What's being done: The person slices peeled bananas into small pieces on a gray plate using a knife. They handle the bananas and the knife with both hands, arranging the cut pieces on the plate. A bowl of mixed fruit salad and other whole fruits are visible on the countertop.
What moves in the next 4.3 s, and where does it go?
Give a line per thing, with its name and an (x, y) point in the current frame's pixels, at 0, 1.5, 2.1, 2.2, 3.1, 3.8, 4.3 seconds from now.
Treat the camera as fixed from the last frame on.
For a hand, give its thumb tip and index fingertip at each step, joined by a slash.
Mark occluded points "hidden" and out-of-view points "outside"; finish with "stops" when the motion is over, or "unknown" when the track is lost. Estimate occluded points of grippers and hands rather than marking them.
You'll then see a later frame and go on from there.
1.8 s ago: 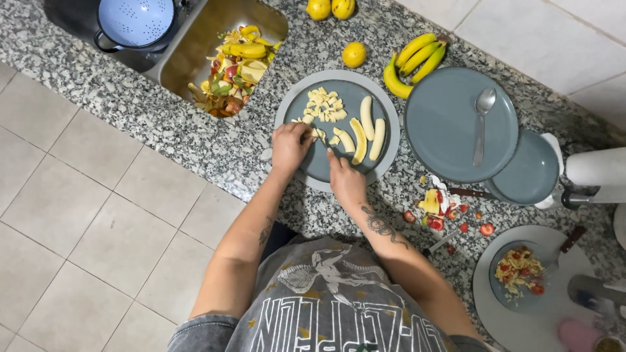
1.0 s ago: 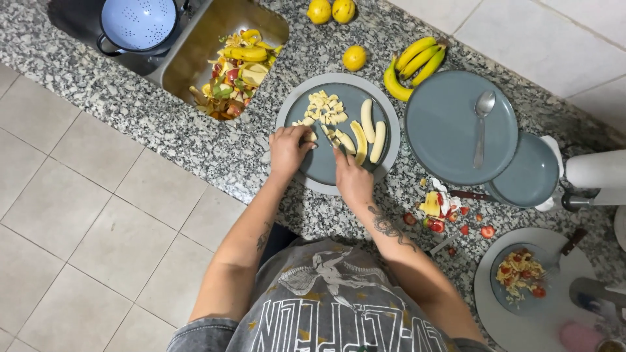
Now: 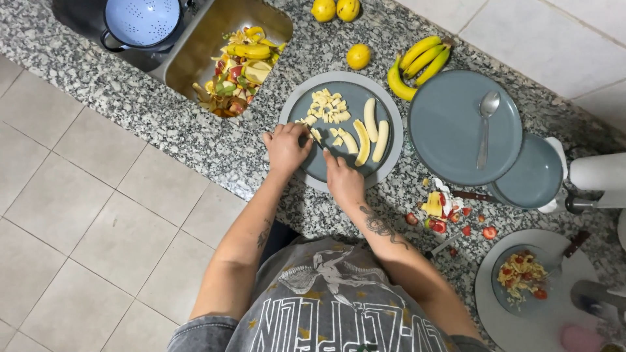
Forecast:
knife with pale yellow handle: (323, 147) (358, 153) (352, 151) (359, 149) (351, 154) (346, 153) (338, 151)
short peeled banana piece: (349, 142) (338, 134) (338, 132) (337, 130) (328, 144) (325, 139) (327, 138)
left hand: (312, 142)/(306, 136) (334, 145)/(331, 133) (336, 142)/(331, 133) (335, 143)/(331, 133) (327, 149)/(324, 139) stops
right hand: (332, 165)/(327, 152) (364, 177)/(361, 159) (358, 175)/(355, 156) (364, 176)/(363, 157) (359, 178)/(355, 161) (354, 175)/(350, 158) (344, 173)/(340, 156)

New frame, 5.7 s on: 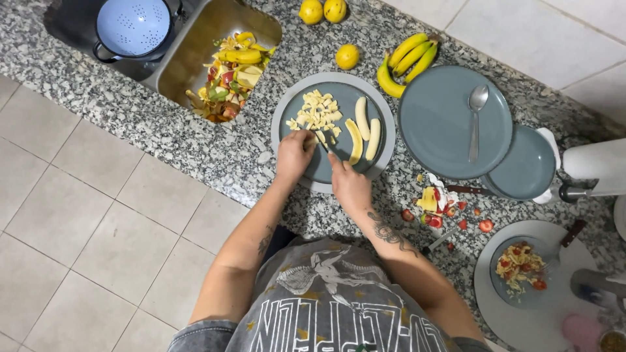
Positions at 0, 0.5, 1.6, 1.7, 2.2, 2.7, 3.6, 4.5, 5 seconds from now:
knife with pale yellow handle: (328, 150) (330, 148) (328, 150) (323, 151) (321, 151) (332, 147) (320, 160) (329, 146) (342, 141)
short peeled banana piece: (316, 136) (312, 140) (309, 141) (310, 139) (309, 139) (307, 142) (298, 130) hidden hidden
left hand: (313, 147)/(313, 137) (314, 148)/(308, 135) (311, 149)/(307, 141) (311, 148)/(307, 142) (309, 149)/(305, 142) (307, 148)/(304, 139) (297, 140)/(292, 131) (323, 147)/(323, 143) (336, 137)/(333, 134)
right hand: (337, 171)/(332, 156) (339, 170)/(335, 155) (337, 171)/(331, 156) (334, 169)/(327, 155) (332, 172)/(326, 156) (340, 167)/(336, 153) (329, 177)/(324, 164) (341, 159)/(333, 149) (357, 156)/(348, 143)

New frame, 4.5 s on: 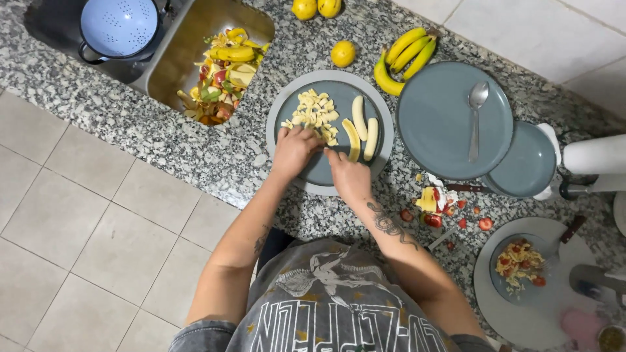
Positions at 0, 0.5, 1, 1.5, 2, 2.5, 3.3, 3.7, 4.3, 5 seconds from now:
knife with pale yellow handle: (325, 149) (339, 144) (411, 195) (387, 200) (371, 192) (339, 175) (331, 163) (327, 158) stops
peeled banana split lengthwise: (353, 139) (353, 139) (357, 150) (353, 136) (336, 151) (328, 153) (314, 149) (311, 143) (309, 143) (305, 143)
left hand: (319, 150)/(319, 146) (332, 139)/(329, 136) (357, 147)/(363, 146) (340, 131)/(348, 128) (328, 157)/(330, 148) (320, 162)/(316, 154) (311, 155)/(309, 147) (309, 150)/(306, 142) (309, 150)/(306, 142) (304, 152)/(305, 145)
right hand: (337, 162)/(329, 151) (354, 160)/(345, 146) (416, 202)/(412, 189) (395, 208)/(386, 194) (381, 204)/(373, 190) (346, 194)/(342, 178) (340, 183)/(336, 170) (337, 178)/(331, 164) (334, 176)/(328, 160) (331, 177)/(326, 163)

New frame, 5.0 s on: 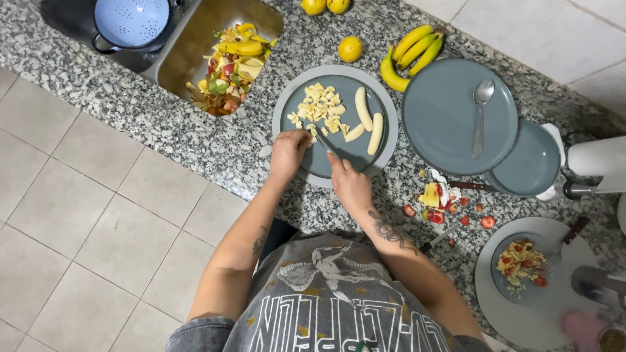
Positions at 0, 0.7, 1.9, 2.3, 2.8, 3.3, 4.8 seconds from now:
knife with pale yellow handle: (328, 149) (329, 146) (319, 140) (323, 138) (321, 139) (343, 161) (329, 138)
cut end piece of peeled banana: (355, 132) (355, 132) (355, 132) (355, 132) (355, 132) (356, 132) (305, 124)
left hand: (310, 145)/(311, 137) (311, 144)/(310, 138) (310, 132)/(303, 126) (311, 130)/(306, 124) (310, 131)/(306, 124) (351, 136)/(350, 126) (304, 130)/(304, 121)
right hand: (336, 169)/(331, 155) (338, 168)/(333, 153) (328, 160)/(323, 145) (333, 159)/(326, 144) (330, 159)/(324, 144) (352, 179)/(346, 165) (336, 158)/(330, 145)

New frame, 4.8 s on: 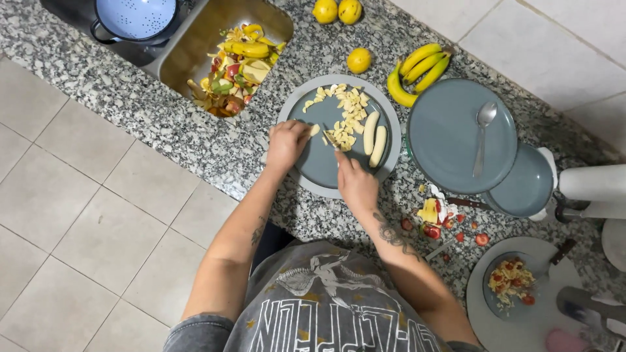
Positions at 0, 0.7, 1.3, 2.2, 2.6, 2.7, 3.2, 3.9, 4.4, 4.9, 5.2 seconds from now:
knife with pale yellow handle: (335, 148) (333, 143) (329, 145) (329, 144) (326, 143) (325, 147) (329, 143) (325, 144) (320, 145) (324, 146) (312, 148)
cut end piece of peeled banana: (312, 131) (314, 132) (316, 132) (313, 134) (310, 134) (310, 135) (310, 134) (307, 136) (303, 137) stops
left hand: (310, 137)/(310, 128) (311, 140)/(313, 131) (312, 138)/(314, 131) (311, 139)/(312, 130) (311, 139)/(308, 128) (310, 138)/(308, 128) (309, 139)/(307, 133) (309, 141)/(308, 132) (306, 140)/(301, 129) (301, 140)/(297, 133) (299, 141)/(296, 134)
right hand: (342, 167)/(336, 154) (342, 162)/(337, 148) (336, 165)/(332, 152) (335, 163)/(332, 149) (334, 163)/(330, 149) (331, 166)/(327, 153) (336, 162)/(331, 148) (332, 162)/(329, 149) (328, 165)/(325, 151) (330, 165)/(326, 151) (321, 168)/(317, 153)

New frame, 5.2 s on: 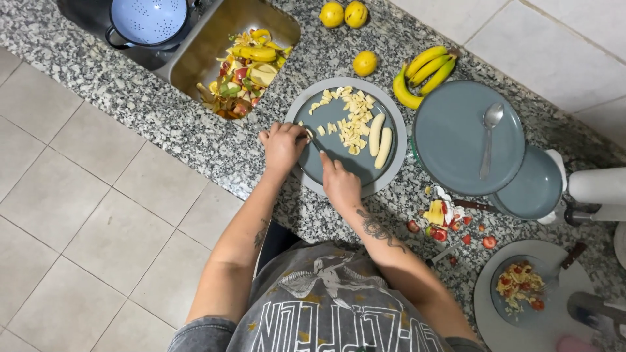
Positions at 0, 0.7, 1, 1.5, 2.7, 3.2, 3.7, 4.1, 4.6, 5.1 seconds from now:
knife with pale yellow handle: (319, 149) (359, 154) (390, 183) (410, 170) (394, 172) (415, 193) (414, 195) (427, 210) (435, 228) (384, 164)
cut end piece of peeled banana: (308, 135) (336, 127) hidden hidden hidden hidden hidden hidden hidden hidden
curved peeled banana: (376, 134) (376, 134) (376, 134) (376, 134) (376, 134) (376, 134) (376, 134) (380, 141) (371, 147) (344, 163)
pile of chopped banana pieces: (355, 118) (355, 118) (359, 131) (373, 121) (363, 114) stops
left hand: (306, 142)/(303, 136) (331, 141)/(333, 138) (361, 119)/(365, 105) (369, 104)/(371, 95) (374, 85)/(371, 87) (371, 80)/(370, 86) (355, 86)/(358, 81) (383, 128)/(387, 130) (367, 137)/(383, 136) (335, 169)/(339, 157)
right hand: (328, 169)/(324, 154) (370, 168)/(366, 157) (398, 196)/(395, 184) (416, 184)/(415, 171) (386, 182)/(388, 187) (407, 203)/(409, 211) (397, 209)/(406, 215) (407, 223)/(417, 230) (417, 236)/(421, 247) (375, 179)/(383, 181)

